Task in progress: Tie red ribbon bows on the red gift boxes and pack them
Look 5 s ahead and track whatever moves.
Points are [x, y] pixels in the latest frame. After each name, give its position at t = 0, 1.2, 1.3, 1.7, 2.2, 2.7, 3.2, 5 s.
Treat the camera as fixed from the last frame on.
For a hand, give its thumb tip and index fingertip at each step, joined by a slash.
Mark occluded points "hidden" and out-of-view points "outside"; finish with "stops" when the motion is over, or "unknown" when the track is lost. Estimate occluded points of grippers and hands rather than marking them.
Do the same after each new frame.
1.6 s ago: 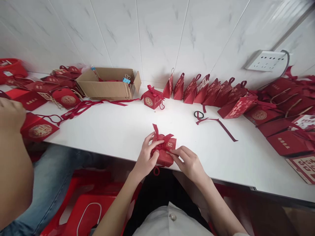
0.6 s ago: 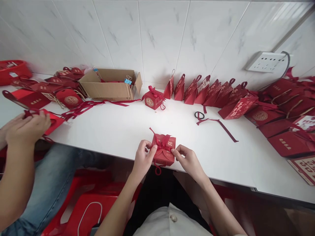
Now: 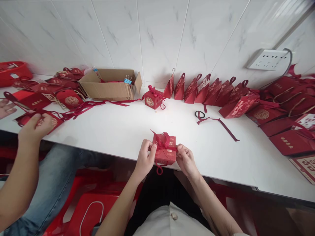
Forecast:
red gift box with gold characters and ribbon bow: [165, 150] [163, 153] [167, 152] [169, 150] [168, 149] [168, 150] [176, 148] [249, 154]
left hand: [155, 144]/[151, 152] [172, 139]/[169, 137] [176, 137]/[174, 134] [161, 134]/[161, 131] [169, 143]/[163, 135] [154, 137]/[155, 133] [165, 147]/[162, 140] [300, 199]/[310, 211]
right hand: [178, 145]/[181, 156] [178, 152]/[178, 158] [176, 162]/[175, 169] [183, 165]/[183, 173] [170, 161]/[172, 173] [187, 165]/[185, 148] [181, 165]/[190, 131] unknown

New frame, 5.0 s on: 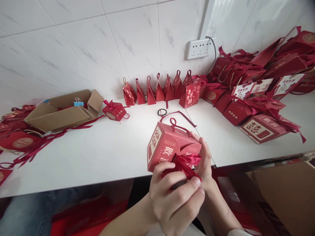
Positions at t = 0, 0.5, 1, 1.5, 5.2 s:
red gift box with gold characters and ribbon bow: [172, 149] [178, 146] [187, 146] [189, 146] hidden
left hand: [194, 184]/[202, 192] [199, 181]/[206, 186] [211, 184]/[217, 186] [209, 182]/[214, 182] [127, 122]/[123, 117]

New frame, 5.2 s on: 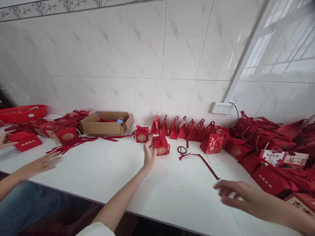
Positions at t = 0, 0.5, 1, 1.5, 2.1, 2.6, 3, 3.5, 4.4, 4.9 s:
red gift box with round gold emblem and ribbon: [160, 146] [161, 153] [156, 163] [157, 180] [156, 179] [160, 179] [155, 178] [156, 185] [155, 186] [156, 189]
left hand: [155, 146]/[152, 141] [148, 143]/[152, 144] [147, 160]/[149, 152] [144, 167]/[145, 175] [142, 169]/[139, 177] [119, 163]/[116, 170] [129, 163]/[130, 157] [145, 179]/[136, 186] [148, 168]/[142, 177] [153, 174]/[153, 173]
right hand: [222, 196]/[218, 191] [159, 155]/[171, 142] [155, 176]/[163, 150] [170, 171]/[173, 189] [169, 172]/[172, 184] [205, 175]/[210, 188] [198, 173]/[196, 179] [167, 173]/[169, 178] [168, 182]/[175, 199] [160, 179]/[159, 182]

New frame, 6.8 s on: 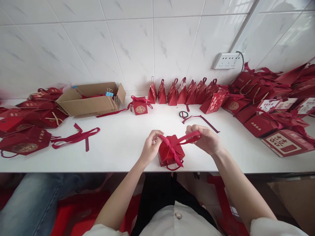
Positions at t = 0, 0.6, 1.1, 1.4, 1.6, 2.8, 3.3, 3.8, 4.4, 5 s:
red gift box with round gold emblem and ribbon: [171, 151] [170, 153] [167, 158] [164, 159] [166, 158] [174, 157] [178, 155] [181, 157] [188, 152] [188, 150]
left hand: [162, 136]/[163, 139] [138, 129]/[138, 136] [135, 139]/[137, 140] [138, 127]/[142, 131] [146, 118]/[152, 121] [169, 103]/[168, 109] [168, 99]/[169, 103] [175, 101]/[176, 105] [197, 103]/[194, 110] [197, 103]/[192, 122]
right hand: [196, 128]/[200, 137] [199, 119]/[202, 128] [195, 134]/[201, 138] [196, 131]/[201, 137] [191, 128]/[193, 132] [180, 112]/[177, 116] [188, 113]/[185, 118] [193, 106]/[189, 111] [196, 110]/[193, 116] [194, 111]/[199, 110]

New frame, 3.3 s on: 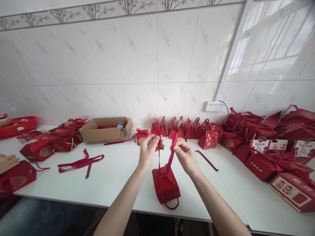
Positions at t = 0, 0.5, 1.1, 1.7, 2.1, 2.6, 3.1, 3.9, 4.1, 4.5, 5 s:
red gift box with round gold emblem and ribbon: [166, 184] [169, 187] [175, 182] [176, 181] [175, 182] [174, 181] [174, 183] [175, 180] stops
left hand: [159, 135]/[161, 138] [165, 137]/[167, 140] [180, 140]/[179, 145] [180, 140]/[179, 154] [179, 137]/[181, 146] [178, 147]/[181, 152] [174, 149]/[182, 154] [147, 166]/[149, 168] [147, 171]/[149, 176] [141, 176]/[140, 172] [165, 174]/[161, 181]
right hand: [172, 146]/[172, 150] [177, 142]/[177, 145] [178, 145]/[178, 149] [179, 146]/[184, 145] [185, 142]/[184, 145] [184, 153]/[184, 148] [176, 154]/[175, 151] [209, 176]/[207, 162] [211, 180]/[210, 168] [218, 182]/[215, 179] [182, 170]/[186, 178]

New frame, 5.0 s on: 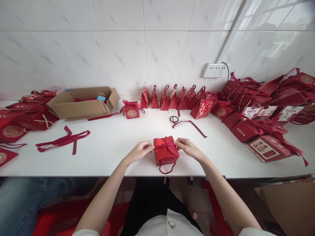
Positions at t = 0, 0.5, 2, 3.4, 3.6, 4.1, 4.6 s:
red gift box with round gold emblem and ribbon: [166, 151] [166, 151] [165, 157] [119, 153] [117, 156] [122, 157] [123, 158]
left hand: [155, 146]/[151, 152] [152, 147]/[147, 153] [143, 141]/[146, 148] [103, 145]/[107, 146] [106, 154]/[109, 150] [108, 153]/[111, 152] [103, 152]/[113, 152]
right hand: [173, 141]/[176, 147] [178, 144]/[185, 150] [177, 147]/[173, 145] [128, 158]/[126, 162] [123, 165]/[120, 169] [129, 161]/[127, 166] [138, 155]/[138, 161]

